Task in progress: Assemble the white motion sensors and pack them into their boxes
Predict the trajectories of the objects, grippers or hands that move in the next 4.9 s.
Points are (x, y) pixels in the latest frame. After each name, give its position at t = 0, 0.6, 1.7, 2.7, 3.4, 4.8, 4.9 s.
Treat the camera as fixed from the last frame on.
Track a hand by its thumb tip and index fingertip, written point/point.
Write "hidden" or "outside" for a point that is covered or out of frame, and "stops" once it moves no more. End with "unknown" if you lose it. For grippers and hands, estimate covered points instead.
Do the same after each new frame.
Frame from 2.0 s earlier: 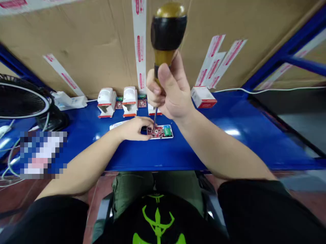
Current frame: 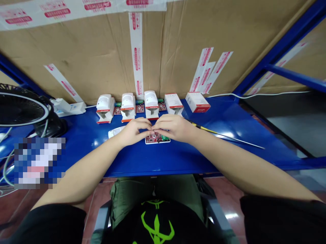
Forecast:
red circuit board with green battery: (157, 138) (157, 138) (157, 137) (157, 136) (156, 124) (168, 118) (169, 115)
white sensor back plate: (157, 140) (159, 137) (157, 138) (156, 138) (153, 122) (155, 128) (155, 132)
left hand: (156, 132)/(153, 135) (155, 140)/(153, 133) (149, 145)/(154, 134) (148, 147)/(151, 133) (146, 133)/(146, 122) (149, 136)/(149, 124) (148, 140)/(149, 128)
right hand: (154, 132)/(150, 134) (170, 122)/(169, 126) (164, 144)/(159, 134) (164, 143)/(164, 137) (166, 129)/(170, 124) (164, 117)/(171, 116) (164, 116)/(173, 114)

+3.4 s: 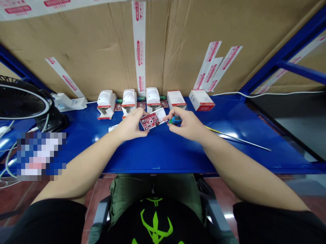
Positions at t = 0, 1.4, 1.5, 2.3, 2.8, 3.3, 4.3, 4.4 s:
red circuit board with green battery: (157, 121) (170, 115) (171, 112) (170, 114) (162, 122) (156, 118) stops
white sensor back plate: (154, 119) (156, 125) (156, 130) (156, 140) stops
left hand: (147, 130)/(147, 119) (149, 133)/(150, 120) (149, 137)/(150, 125) (149, 136)/(150, 120) (153, 127)/(154, 115) (147, 122)/(145, 114) stops
right hand: (167, 127)/(171, 121) (165, 114)/(173, 113) (166, 112)/(176, 111) (164, 113)/(169, 111) (157, 129)/(162, 122) (167, 124)/(166, 112) (163, 126)/(165, 113) (163, 126)/(164, 114)

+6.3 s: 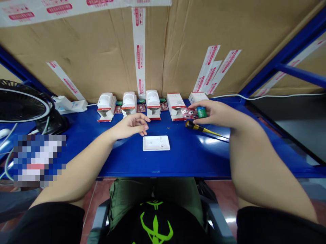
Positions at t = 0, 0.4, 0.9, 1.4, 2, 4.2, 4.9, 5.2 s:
red circuit board with green battery: (193, 113) (202, 115) (193, 117) (191, 116) (188, 111) (187, 105) stops
white sensor front cover: hidden hidden hidden hidden hidden (127, 130) (142, 128) (143, 126)
left hand: (150, 131)/(149, 123) (149, 133)/(149, 125) (148, 133)/(148, 126) (149, 133)/(149, 127) (148, 132)/(148, 126) (128, 136)/(130, 124) (142, 135)/(150, 125) (144, 133)/(150, 122)
right hand: (190, 122)/(185, 111) (208, 116)/(194, 113) (194, 112)/(183, 117) (194, 117)/(183, 114) (186, 114)/(181, 109) unknown

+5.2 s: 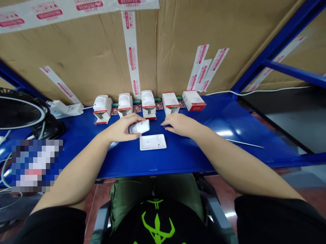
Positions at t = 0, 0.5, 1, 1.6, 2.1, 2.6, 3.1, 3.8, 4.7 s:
white sensor back plate: (153, 142) (153, 142) (153, 142) (147, 143) (151, 135) (151, 135) (150, 136) (150, 136) (151, 127)
white sensor front cover: (139, 127) (134, 124) (132, 124) (132, 125) (138, 123) (149, 131) (149, 133) (149, 132) (149, 125)
left hand: (140, 134)/(146, 122) (136, 130)/(141, 119) (134, 130)/(139, 119) (135, 132)/(140, 120) (142, 131)/(143, 116) (150, 140)/(150, 127) (145, 141)/(150, 129) (146, 142)/(152, 129) (152, 135)/(147, 118)
right hand: (166, 127)/(159, 128) (167, 129)/(165, 132) (149, 147)/(147, 151) (151, 152)/(145, 137) (156, 143)/(148, 128) (150, 142)/(149, 123) (152, 143)/(149, 125) (154, 141)/(149, 127) (152, 136)/(149, 122)

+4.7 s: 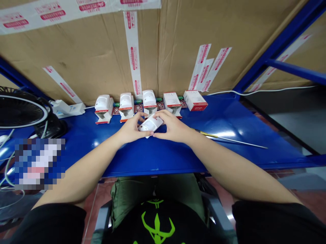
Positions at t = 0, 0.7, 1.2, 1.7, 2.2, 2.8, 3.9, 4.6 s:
white sensor back plate: (152, 127) (169, 101) (172, 99) stops
white sensor front cover: (151, 124) (169, 97) (172, 96) stops
white and red sensor box: (196, 101) (196, 101) (196, 101) (195, 99) (201, 97) (150, 132) (146, 122) (151, 124)
left hand: (153, 135)/(148, 118) (152, 135)/(150, 116) (148, 136)/(151, 121) (148, 136)/(152, 123) (146, 135)/(149, 127) (138, 147)/(148, 121) (145, 134)/(146, 111) (146, 127)/(149, 110)
right hand: (153, 135)/(150, 121) (169, 112)/(165, 92) (175, 106)/(168, 93) (187, 96)/(193, 90) (198, 98)/(203, 94) (164, 139)/(158, 129) (164, 125)/(162, 125) (160, 123)/(160, 120)

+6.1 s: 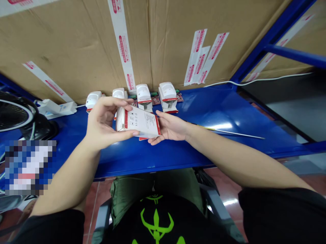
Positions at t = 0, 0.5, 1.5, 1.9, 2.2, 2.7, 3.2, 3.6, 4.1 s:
white and red sensor box: (139, 123) (135, 122) (137, 106) (142, 115) (138, 109) (136, 109) (139, 111) (138, 107) (123, 95)
left hand: (138, 137)/(127, 108) (135, 137)/(122, 110) (123, 101)/(123, 99) (131, 117)/(126, 103) (125, 107)/(119, 97) (123, 99)/(120, 98) (123, 98)/(122, 101) (117, 96)/(115, 98) (106, 91)/(104, 92)
right hand: (150, 110)/(140, 127) (150, 112)/(138, 126) (149, 114)/(148, 114) (149, 113)/(142, 121) (149, 133)/(146, 121) (147, 117)/(146, 120) (146, 129)/(147, 127) (147, 125)/(150, 124) (157, 113)/(158, 111)

